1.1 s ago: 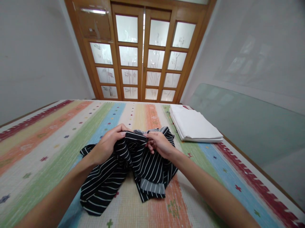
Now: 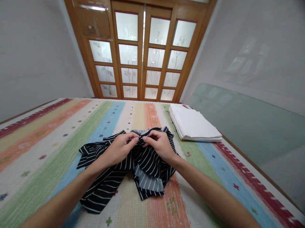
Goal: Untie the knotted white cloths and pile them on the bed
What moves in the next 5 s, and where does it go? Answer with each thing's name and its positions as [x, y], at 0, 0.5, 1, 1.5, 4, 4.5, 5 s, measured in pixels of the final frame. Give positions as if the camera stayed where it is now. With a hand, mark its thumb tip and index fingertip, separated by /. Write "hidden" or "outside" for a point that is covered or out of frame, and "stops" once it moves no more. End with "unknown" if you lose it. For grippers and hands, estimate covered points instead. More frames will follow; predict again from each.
black striped shirt: [130, 163] [132, 164] [133, 163] [131, 165] [131, 133] [147, 135] [138, 119]
white shirt: [193, 122] [193, 122] [193, 122] [193, 122] [195, 120] [189, 119] [164, 110]
left hand: [140, 139]/[142, 142] [142, 138]/[144, 141] [145, 142]/[146, 142] [145, 145]/[145, 143] [122, 127]/[120, 112] [142, 140]/[143, 128] [130, 121]/[129, 114]
right hand: [142, 138]/[145, 141] [144, 139]/[149, 142] [145, 140]/[152, 145] [146, 137]/[149, 143] [181, 128]/[185, 127] [189, 118]/[189, 117] [177, 127]/[174, 124]

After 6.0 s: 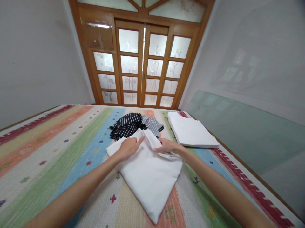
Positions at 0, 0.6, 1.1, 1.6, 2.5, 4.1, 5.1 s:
white shirt: [149, 170] [147, 175] [132, 174] [136, 146] [134, 152] [140, 155] [141, 133]
left hand: [143, 139]/[138, 148] [148, 145]/[147, 146] unknown
right hand: [152, 152]/[154, 147] [150, 150]/[153, 150] [152, 147]/[151, 144] [172, 134]/[173, 130] [149, 131]/[150, 126] [143, 124]/[146, 129] [151, 98]/[145, 96]

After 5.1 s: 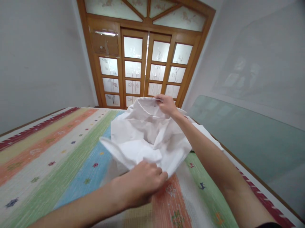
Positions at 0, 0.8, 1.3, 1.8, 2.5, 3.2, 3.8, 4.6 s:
white shirt: [148, 136] [154, 144] [147, 169] [149, 165] [142, 153] [153, 169] [149, 170] [149, 164]
left hand: [151, 184]/[159, 185] [149, 97]/[146, 99] [138, 128]/[139, 128] [136, 140]/[142, 140] [92, 146]/[98, 147] [148, 141]/[148, 129] [135, 119]/[134, 122] [134, 120]/[135, 119]
right hand: [158, 103]/[151, 101] [167, 72]/[161, 70] [152, 132]/[151, 130] [162, 116]/[160, 117] [185, 107]/[180, 104] [152, 117]/[147, 118] [134, 170]/[137, 159] [190, 148]/[183, 148]

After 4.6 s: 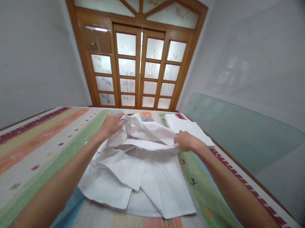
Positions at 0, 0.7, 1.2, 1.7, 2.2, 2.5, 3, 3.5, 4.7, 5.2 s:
left hand: [124, 119]/[126, 118] [123, 133]/[137, 131] [136, 128]/[136, 131] [135, 123]/[135, 126] [121, 112]/[120, 116] [122, 112]/[121, 116] [121, 114]/[120, 120] [136, 132]/[140, 130] [139, 130]/[139, 134] [140, 128]/[142, 135]
right hand: [182, 145]/[175, 145] [135, 128]/[137, 133] [137, 127]/[140, 134] [138, 125]/[142, 132] [162, 112]/[160, 120] [135, 125]/[140, 138] [142, 126]/[142, 132] [138, 125]/[137, 133] [139, 126]/[142, 133] [140, 125]/[144, 131]

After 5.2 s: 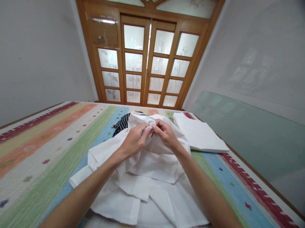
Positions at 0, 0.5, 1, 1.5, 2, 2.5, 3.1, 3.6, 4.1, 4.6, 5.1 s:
white shirt: [146, 170] [146, 173] [146, 174] [145, 174] [147, 174] [147, 174] [147, 174] [148, 170] [149, 168] [150, 174] [149, 177]
left hand: [151, 128]/[152, 136] [152, 138]/[152, 141] [153, 140]/[157, 134] [153, 134]/[153, 138] [156, 135]/[156, 139] [157, 134]/[158, 136] [155, 136]/[153, 136] [144, 125]/[139, 129] [138, 122]/[134, 125] [138, 153]/[136, 154] [151, 146]/[146, 151]
right hand: [152, 125]/[155, 131] [152, 131]/[157, 129] [153, 133]/[159, 139] [152, 131]/[157, 136] [152, 132]/[158, 136] [154, 132]/[157, 136] [154, 131]/[159, 134] [177, 116]/[179, 120] [163, 119]/[162, 125] [150, 140]/[152, 144] [151, 142]/[153, 147]

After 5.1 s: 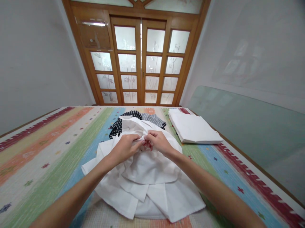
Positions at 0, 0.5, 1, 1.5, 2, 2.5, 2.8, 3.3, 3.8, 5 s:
white shirt: [144, 171] [145, 171] [144, 171] [144, 171] [144, 172] [146, 169] [145, 164] [132, 146] [136, 155] [139, 156]
left hand: [145, 142]/[141, 147] [145, 140]/[147, 143] [147, 142]/[148, 148] [146, 145]/[148, 147] [146, 146]/[146, 151] [132, 141]/[131, 142] [126, 115]/[125, 116] [100, 108]/[99, 108] [122, 119]/[120, 124] [137, 140]/[135, 145]
right hand: [145, 138]/[147, 143] [146, 138]/[149, 143] [143, 139]/[147, 143] [144, 143]/[147, 147] [146, 144]/[148, 148] [165, 126]/[167, 132] [151, 126]/[152, 132] [189, 125]/[187, 125] [134, 130]/[140, 138] [137, 135]/[141, 139]

